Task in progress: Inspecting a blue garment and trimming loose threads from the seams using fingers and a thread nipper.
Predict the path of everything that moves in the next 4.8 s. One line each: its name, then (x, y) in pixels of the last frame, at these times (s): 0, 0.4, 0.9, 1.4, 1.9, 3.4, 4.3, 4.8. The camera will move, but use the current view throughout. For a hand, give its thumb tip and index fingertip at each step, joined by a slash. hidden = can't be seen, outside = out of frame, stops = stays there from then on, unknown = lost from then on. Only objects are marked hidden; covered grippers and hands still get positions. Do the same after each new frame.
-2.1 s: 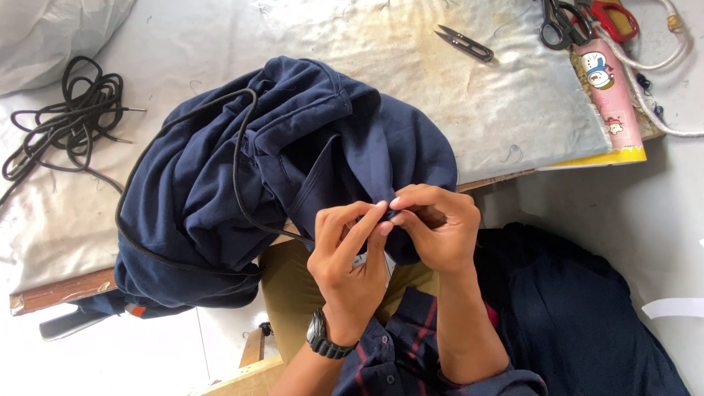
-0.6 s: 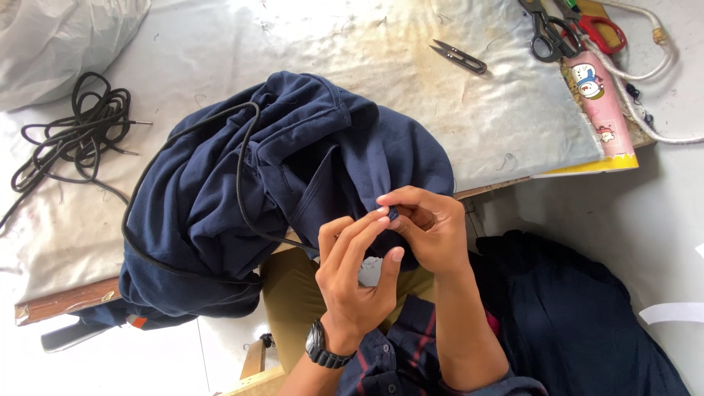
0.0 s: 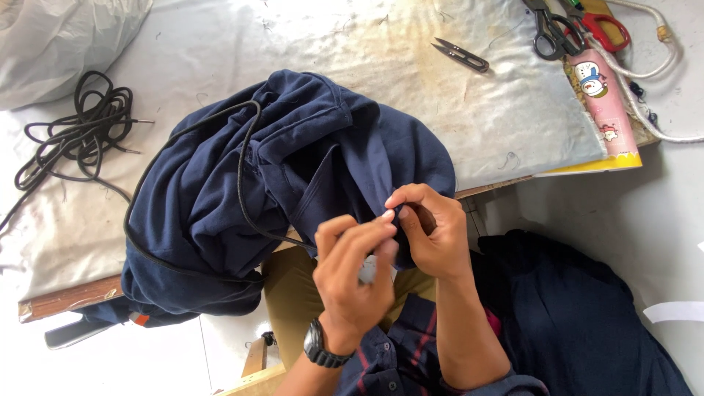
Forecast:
left hand: (386, 234)/(393, 229) (379, 215)/(381, 203) (394, 230)/(379, 213) (367, 219)/(364, 225) (353, 233)/(359, 235) (379, 224)/(382, 220) (358, 204)/(371, 203) (358, 206)/(338, 183)
right hand: (402, 204)/(390, 208) (384, 215)/(387, 204) (390, 209)/(392, 215) (376, 214)/(368, 215) (370, 215)/(376, 223) (382, 192)/(381, 182) (360, 220)/(363, 209) (373, 216)/(378, 207)

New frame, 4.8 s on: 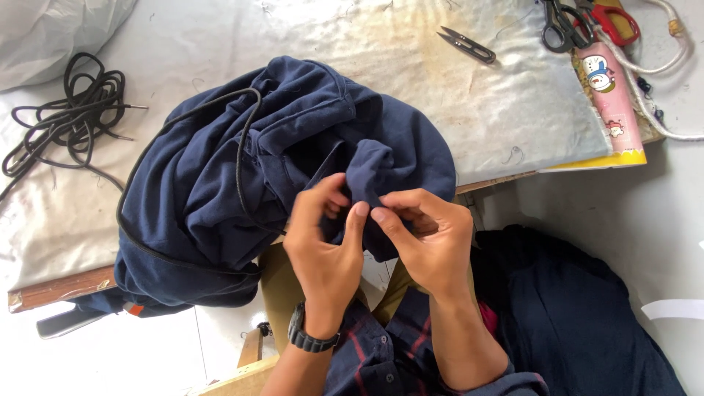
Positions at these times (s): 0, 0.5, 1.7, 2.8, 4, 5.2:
left hand: (361, 199)/(341, 176) (368, 206)/(365, 204) (363, 232)/(373, 238) (378, 233)/(384, 219) (367, 229)/(367, 212) (338, 230)/(341, 235)
right hand: (377, 210)/(381, 201) (368, 221)/(373, 205) (381, 235)/(390, 229) (390, 226)/(395, 223) (379, 222)/(388, 211) (357, 233)/(351, 208)

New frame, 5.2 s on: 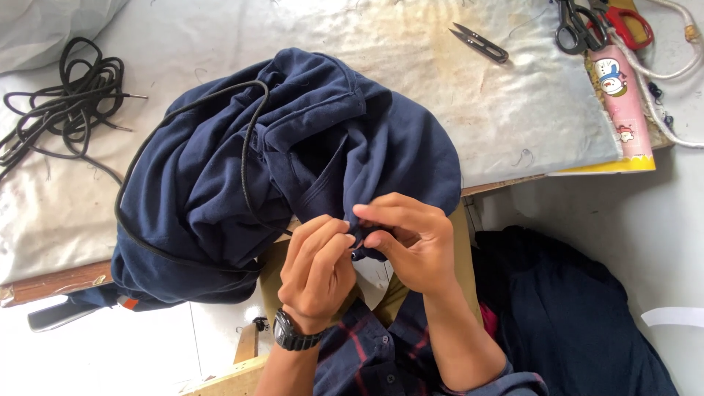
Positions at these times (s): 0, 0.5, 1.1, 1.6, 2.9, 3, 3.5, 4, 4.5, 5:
navy blue hoodie: (285, 169) (286, 168) (287, 167) (287, 166) (277, 176) stops
left hand: (349, 231)/(350, 236) (350, 230)/(345, 218) (355, 229)/(360, 238) (348, 227)/(348, 214) (347, 218)/(345, 224) (353, 225)/(348, 229) (351, 252)/(345, 254) (369, 246)/(377, 231) (384, 269)/(378, 215) (378, 220)/(376, 222)
right hand: (367, 234)/(360, 208) (369, 234)/(357, 219) (372, 229)/(374, 211) (360, 233)/(362, 221) (371, 192)/(373, 201) (378, 190)/(377, 201) (413, 161)/(410, 179) (416, 163)/(412, 179) (424, 161)/(421, 175) (386, 203)/(392, 185)

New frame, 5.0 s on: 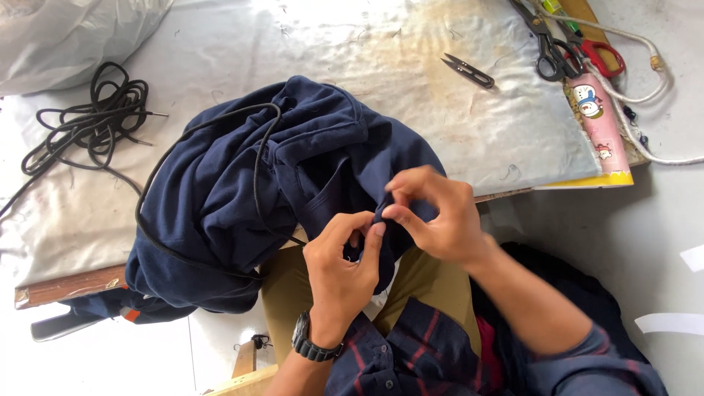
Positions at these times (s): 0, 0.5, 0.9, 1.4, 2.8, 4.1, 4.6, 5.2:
left hand: (378, 223)/(376, 225) (374, 217)/(376, 222) (382, 223)/(377, 229) (382, 228)/(376, 221) (373, 220)/(376, 228) (377, 212)/(385, 204) (379, 220)/(376, 217) (363, 218)/(358, 224)
right hand: (385, 208)/(390, 192) (376, 213)/(369, 213) (376, 216)/(373, 224) (385, 203)/(389, 206) (376, 202)/(374, 207) (381, 215)/(382, 208) (382, 213)/(374, 195) (378, 226)/(361, 220)

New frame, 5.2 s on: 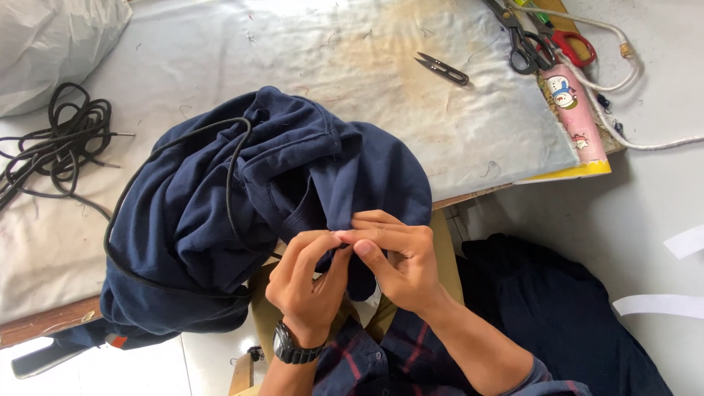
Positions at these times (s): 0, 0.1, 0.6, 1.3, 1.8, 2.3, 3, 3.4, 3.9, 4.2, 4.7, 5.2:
left hand: (341, 233)/(337, 240) (344, 228)/(346, 227) (351, 239)/(343, 239) (356, 241)/(342, 244) (353, 232)/(345, 234) (344, 234)/(342, 236) (345, 256)/(355, 249) (332, 254)/(351, 271) (352, 251)/(367, 258) (348, 251)/(364, 253) (361, 258)/(363, 249) (355, 261)/(366, 236)
right hand: (357, 241)/(339, 235) (356, 242)/(342, 236) (361, 238)/(349, 222) (350, 233)/(341, 227) (350, 221)/(346, 223) (349, 220)/(348, 233) (393, 146)/(388, 158) (359, 195)/(344, 190) (352, 242)/(338, 222) (353, 239)/(339, 223) (375, 189)/(368, 153) (367, 229)/(392, 245)

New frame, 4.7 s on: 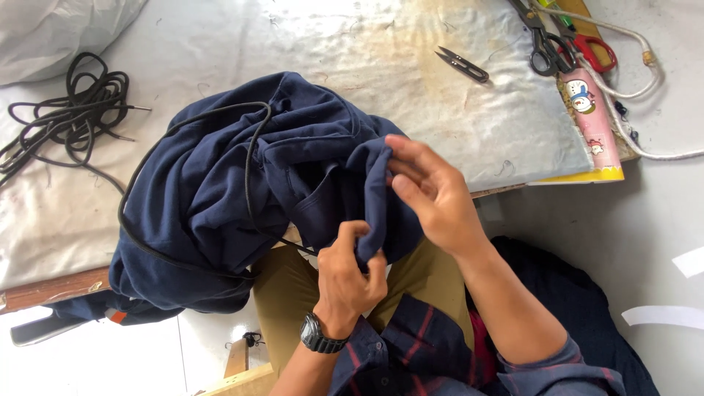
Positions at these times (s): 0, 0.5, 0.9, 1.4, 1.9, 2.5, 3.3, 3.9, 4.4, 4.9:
navy blue hoodie: (273, 187) (273, 188) (271, 189) (282, 192) (297, 169) (329, 174) (281, 212) (280, 207) (278, 204) (278, 201)
left hand: (372, 247)/(375, 237) (365, 249)/(378, 225) (399, 241)/(385, 220) (453, 239)/(378, 203) (339, 179)/(334, 159) (268, 288)/(249, 290) (388, 208)/(379, 209) (378, 223)/(389, 238) (382, 231)/(397, 244) (392, 238)/(395, 228)
right hand: (393, 178)/(389, 141) (382, 217)/(406, 234) (391, 194)/(412, 221) (464, 114)/(468, 158) outside/(651, 46) outside (389, 214)/(393, 215) (398, 224)/(398, 228) (400, 229)/(399, 222) (406, 228)/(405, 227)

